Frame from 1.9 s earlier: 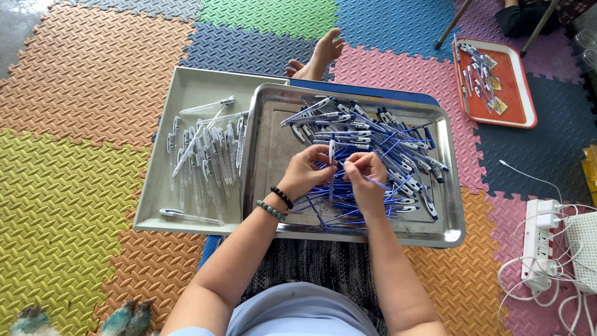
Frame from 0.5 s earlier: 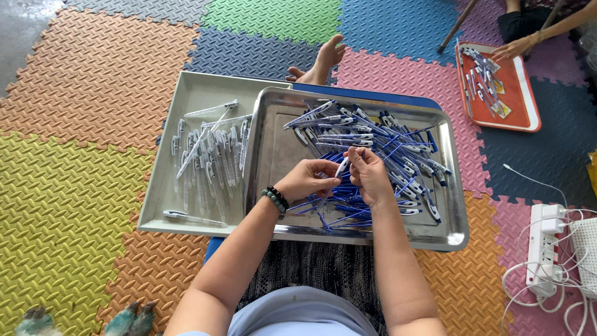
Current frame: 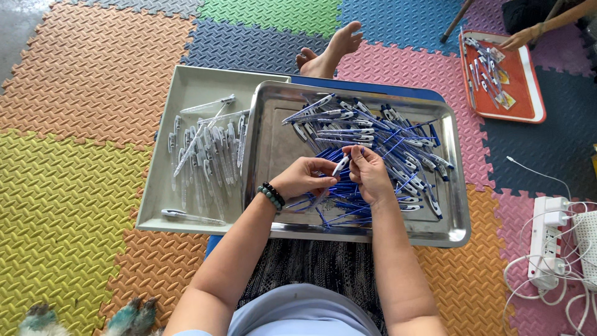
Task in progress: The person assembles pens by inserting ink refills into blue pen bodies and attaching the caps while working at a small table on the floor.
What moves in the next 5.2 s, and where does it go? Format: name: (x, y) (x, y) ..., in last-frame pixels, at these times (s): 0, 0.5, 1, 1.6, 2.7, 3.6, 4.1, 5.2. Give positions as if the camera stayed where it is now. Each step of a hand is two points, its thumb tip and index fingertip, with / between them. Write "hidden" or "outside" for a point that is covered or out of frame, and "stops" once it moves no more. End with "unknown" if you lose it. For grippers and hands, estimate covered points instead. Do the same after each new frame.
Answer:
thin blue ink refill: (381, 158) (395, 144) (386, 152) (386, 151) (401, 149) (379, 154) (371, 145) (370, 148)
clear pen with white clip: (335, 174) (332, 186) (325, 179) (326, 183) hidden hidden hidden hidden
clear pen with white clip: (305, 137) (305, 137) (305, 137) (305, 137) (305, 137) (324, 155) (334, 164) (331, 165)
left hand: (337, 183)/(340, 170) (334, 194)/(344, 170) (327, 174)/(339, 151) (336, 163)/(342, 167) (268, 126)/(265, 114) (284, 126)/(272, 98) (335, 160)/(340, 146) (333, 162)/(338, 146)
right hand: (355, 145)/(344, 149) (381, 137)/(370, 135) (352, 143)/(344, 141) (343, 152)/(366, 122) (396, 143)/(390, 138) (384, 141)/(364, 146) (361, 148)/(365, 142) (349, 149)/(352, 149)

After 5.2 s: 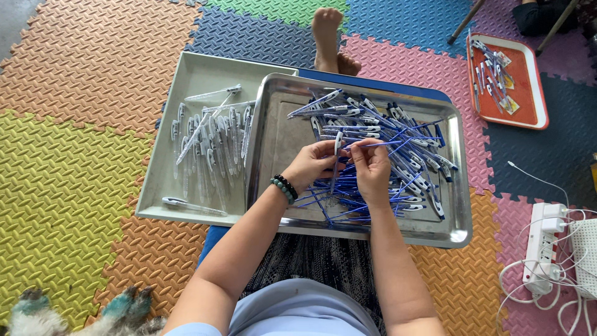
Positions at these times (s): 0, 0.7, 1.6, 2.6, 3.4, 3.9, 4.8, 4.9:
thin blue ink refill: (376, 145) (372, 158) (377, 159) (405, 156) (384, 155) (383, 155) (390, 161) (392, 160)
clear pen with white clip: (336, 161) (337, 159) (338, 162) (344, 182) (338, 185) (336, 171) (321, 168) hidden
left hand: (337, 158)/(343, 142) (339, 157)/(342, 138) (340, 160)/(342, 141) (345, 188)/(356, 167) (339, 179)/(348, 144) (336, 166)/(347, 148) (340, 164)/(338, 165) (335, 167)/(335, 161)
right hand: (354, 145)/(358, 145) (342, 150)/(353, 152) (351, 149)/(358, 151) (390, 139)/(382, 138) (356, 146)/(348, 156) (355, 147)/(345, 160) (379, 140)/(370, 146) (378, 140)/(367, 149)

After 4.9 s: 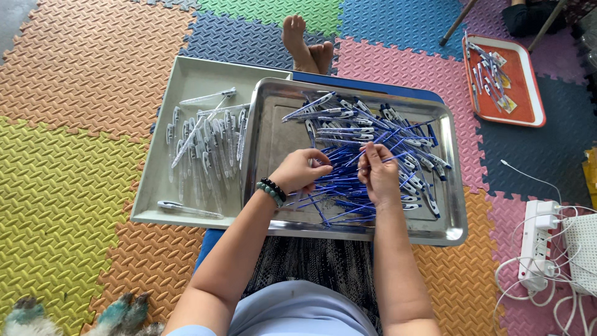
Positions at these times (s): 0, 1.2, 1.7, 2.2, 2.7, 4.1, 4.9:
thin blue ink refill: (386, 161) (381, 153) (380, 151) (368, 155) stops
clear pen with white clip: (311, 105) (311, 105) (311, 96) (335, 160) (336, 161) (340, 162) (342, 163)
left hand: (331, 169)/(330, 163) (287, 120)/(292, 110) (295, 113)/(306, 90) (336, 168)/(338, 143) (338, 170)/(340, 146) (347, 169)/(336, 149) (347, 169)/(336, 149)
right hand: (372, 142)/(362, 150) (362, 151)/(372, 142) (358, 149)/(362, 148) (346, 151)/(352, 151) stops

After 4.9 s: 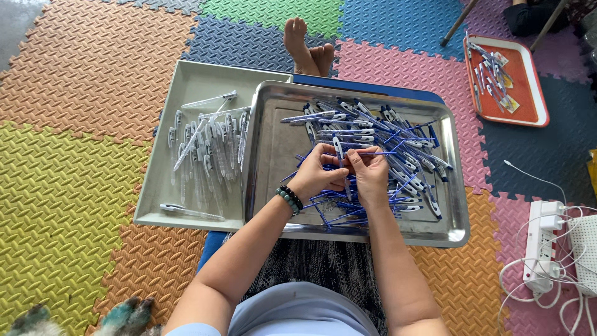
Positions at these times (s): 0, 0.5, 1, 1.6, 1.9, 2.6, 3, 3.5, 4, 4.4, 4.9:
thin blue ink refill: (373, 154) (382, 153) (385, 153) (389, 154) (406, 158) (397, 155) (408, 162) (406, 159) (406, 159) (401, 162) (393, 149)
clear pen with white clip: (342, 165) (340, 167) (342, 179) (340, 180) (336, 190) (326, 173) (319, 182) (308, 162) hidden hidden hidden
left hand: (348, 171)/(337, 151) (345, 175)/(343, 153) (339, 188)/(351, 172) (338, 193)/(349, 178) (332, 197)/(350, 169) (328, 184)/(345, 155) (331, 171)/(341, 163) (322, 159)/(332, 150) (246, 126)/(234, 114) (284, 116)/(290, 106) (296, 124)/(303, 119)
right hand: (348, 149)/(356, 153) (361, 149)/(369, 144) (363, 147)/(358, 155) (368, 145)/(357, 145) (396, 144)/(385, 143) (378, 143)/(371, 143) (407, 143)/(395, 148) (384, 143)/(387, 141) (388, 142)/(385, 144) (384, 150)/(398, 142) (371, 147)/(376, 148)

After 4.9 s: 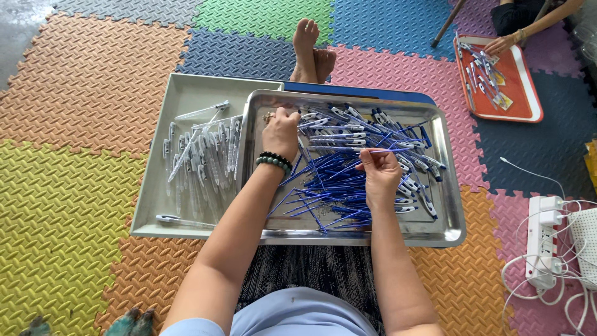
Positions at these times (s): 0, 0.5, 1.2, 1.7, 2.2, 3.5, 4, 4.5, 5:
thin blue ink refill: (384, 150) (372, 156) (364, 160) (362, 161) (362, 161) (383, 161) (403, 165) (381, 161) (399, 165)
clear pen with white clip: (306, 124) (334, 169) (332, 168) (332, 170) (333, 170) (341, 186) (327, 194) (327, 196) (308, 164)
left hand: (288, 130)/(296, 124) (336, 167)/(340, 153) (334, 167)/(338, 150) (336, 169)/(339, 152) (337, 169)/(337, 153) (341, 191)/(351, 179) (328, 192)/(344, 167) (328, 192)/(348, 168) (317, 161)/(330, 159)
right hand: (363, 150)/(367, 151) (347, 154)/(352, 153) (340, 157)/(345, 156) (339, 156)/(345, 157) (339, 157)/(345, 158) (370, 147)/(359, 148) (396, 147)/(385, 148) (363, 147)/(355, 155) (389, 145)/(380, 151)

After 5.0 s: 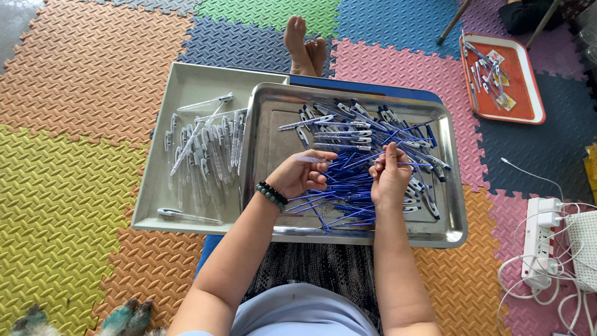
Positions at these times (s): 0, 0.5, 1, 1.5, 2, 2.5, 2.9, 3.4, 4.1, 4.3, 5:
thin blue ink refill: (404, 163) (405, 161) (401, 162) (389, 153) (388, 151) (379, 151) (372, 154) (370, 155) (370, 159) (368, 161) (363, 165)
clear pen with white clip: (312, 160) (291, 157) (256, 156) (222, 156) stops
clear pen with white clip: (304, 140) (304, 140) (304, 140) (306, 139) (308, 138) (332, 159) (335, 167) stops
left hand: (322, 157)/(335, 155) (302, 137)/(307, 125) (215, 126)/(198, 104) (315, 145)/(301, 147) (304, 130)/(297, 123) (334, 157)/(336, 139) (336, 165)/(338, 149) (341, 165)/(340, 150) stops
right hand: (395, 143)/(386, 149) (389, 143)/(385, 142) (386, 144)/(383, 145) (371, 149)/(378, 142) (373, 146)/(373, 145) (359, 149)/(365, 148) (347, 153)/(355, 154) (343, 154)/(352, 154) (344, 154)/(353, 155) (343, 154)/(352, 156) (339, 156)/(347, 158)

